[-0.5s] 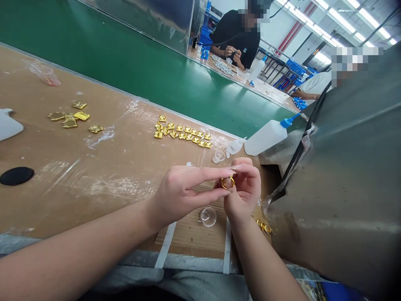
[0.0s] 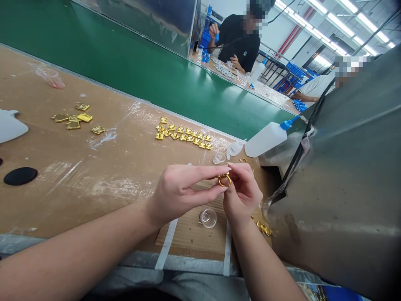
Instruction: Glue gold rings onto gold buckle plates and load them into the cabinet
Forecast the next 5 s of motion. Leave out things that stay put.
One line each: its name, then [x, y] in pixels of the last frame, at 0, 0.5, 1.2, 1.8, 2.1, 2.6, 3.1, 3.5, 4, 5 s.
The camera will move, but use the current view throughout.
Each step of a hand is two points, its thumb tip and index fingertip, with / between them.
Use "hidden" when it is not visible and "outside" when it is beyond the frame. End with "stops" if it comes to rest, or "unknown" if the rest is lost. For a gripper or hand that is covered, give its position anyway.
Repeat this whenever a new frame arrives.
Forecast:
gold ring: [225, 181] [225, 181] [223, 178] [222, 171] [219, 169] [212, 172] [207, 174] [211, 176] [209, 178] [212, 182]
gold buckle plate: [224, 176] [224, 176] [221, 173] [220, 167] [216, 165] [209, 168] [207, 170] [214, 176] [213, 179] [217, 183]
left hand: [221, 187]/[232, 170] [221, 188]/[234, 169] [220, 185]/[231, 169] [218, 180]/[226, 162] [216, 170]/[220, 162] [211, 174]/[210, 163] [211, 174]/[200, 161] [216, 177]/[203, 160] [218, 182]/[197, 165] [222, 186]/[194, 167]
right hand: [224, 179]/[228, 167] [225, 180]/[233, 177] [224, 178]/[230, 173] [224, 173]/[224, 164] [222, 171]/[220, 163] [217, 172]/[209, 167] [211, 177]/[203, 166] [209, 183]/[209, 169] [209, 188]/[210, 171] [211, 191]/[215, 175]

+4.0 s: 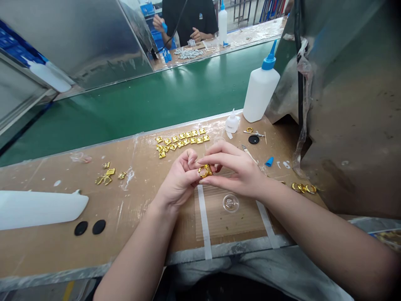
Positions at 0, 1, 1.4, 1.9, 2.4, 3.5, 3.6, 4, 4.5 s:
gold ring: [202, 172] [204, 175] [196, 179] [199, 173] [201, 178] [203, 178] [202, 177] [203, 179] [200, 163]
gold buckle plate: [207, 171] [209, 174] [204, 174] [205, 170] [208, 176] [208, 176] [208, 176] [210, 178] [205, 160]
left hand: [212, 172]/[191, 165] [212, 174]/[188, 168] [203, 178]/[182, 171] [206, 173]/[191, 164] [209, 176]/[200, 165] [210, 176]/[193, 169] [210, 176]/[193, 169] [211, 175]/[191, 170] [208, 162]/[198, 165]
right hand: [205, 181]/[197, 166] [205, 184]/[197, 169] [204, 196]/[196, 165] [208, 180]/[199, 164] [206, 187]/[201, 171] [211, 179]/[201, 172] [212, 179]/[202, 173] [213, 179]/[202, 173] [209, 166]/[199, 160]

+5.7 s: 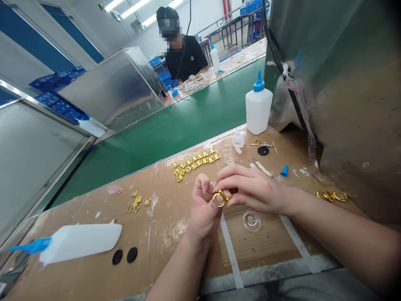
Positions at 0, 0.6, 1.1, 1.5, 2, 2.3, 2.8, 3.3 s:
gold ring: [218, 200] [227, 203] [227, 201] [225, 194] [203, 180] [215, 180] [217, 179] [219, 178]
gold buckle plate: [224, 196] [233, 199] [232, 198] [228, 190] [206, 176] [212, 176] [215, 175] [217, 176]
left hand: [224, 196]/[208, 193] [232, 200]/[212, 193] [233, 201]/[210, 190] [229, 193]/[207, 187] [208, 179]/[201, 182] [214, 182]/[199, 187] [216, 185]/[210, 178] [219, 193]/[215, 175]
right hand: [228, 206]/[216, 193] [225, 221]/[220, 204] [226, 220]/[220, 204] [224, 210]/[213, 192] [223, 193]/[212, 176] [222, 188]/[216, 172] [219, 180]/[222, 182] [220, 176]/[224, 181]

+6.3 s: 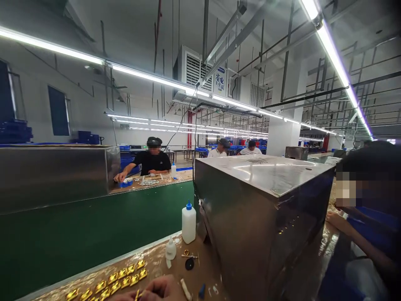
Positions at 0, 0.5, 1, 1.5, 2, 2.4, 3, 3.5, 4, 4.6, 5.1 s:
gold ring: hidden hidden outside outside outside outside [143, 297] outside stops
gold buckle plate: hidden hidden outside outside outside outside [132, 295] [128, 289] [131, 289] [132, 288] [138, 288]

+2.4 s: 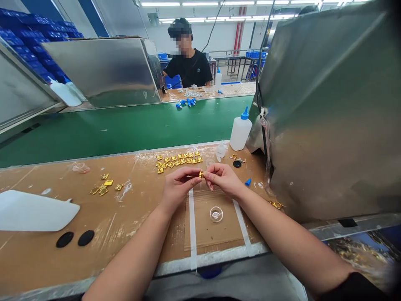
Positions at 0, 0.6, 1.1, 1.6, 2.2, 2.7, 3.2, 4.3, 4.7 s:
gold ring: [203, 176] [204, 172] [202, 186] stops
gold buckle plate: [200, 175] [196, 169] [192, 165] [194, 165] [195, 165] [199, 166] [201, 168] stops
thin glue applicator stick: hidden hidden hidden [212, 159] [212, 155] [212, 158] [208, 161] [205, 164] [205, 163]
left hand: [202, 179]/[200, 171] [198, 172]/[194, 167] [191, 164]/[188, 159] [193, 166]/[191, 160] [195, 166]/[194, 160] [198, 166]/[199, 161] [200, 166]/[202, 165] stops
right hand: [203, 174]/[207, 179] [204, 169]/[206, 176] [207, 168]/[209, 174] [211, 156]/[214, 161] [213, 151]/[214, 156] [212, 156]/[212, 160] [211, 157]/[209, 159] [207, 159]/[205, 162] [208, 158]/[207, 161]

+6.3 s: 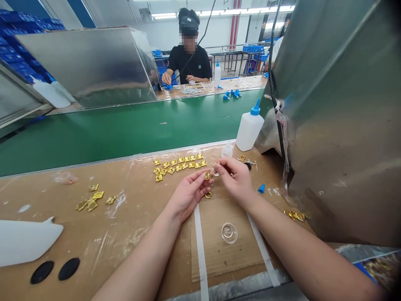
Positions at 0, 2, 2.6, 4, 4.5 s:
right hand: [215, 166]/[214, 171] [205, 171]/[206, 167] [219, 161]/[221, 167] [212, 166]/[216, 175] [211, 167]/[214, 175]

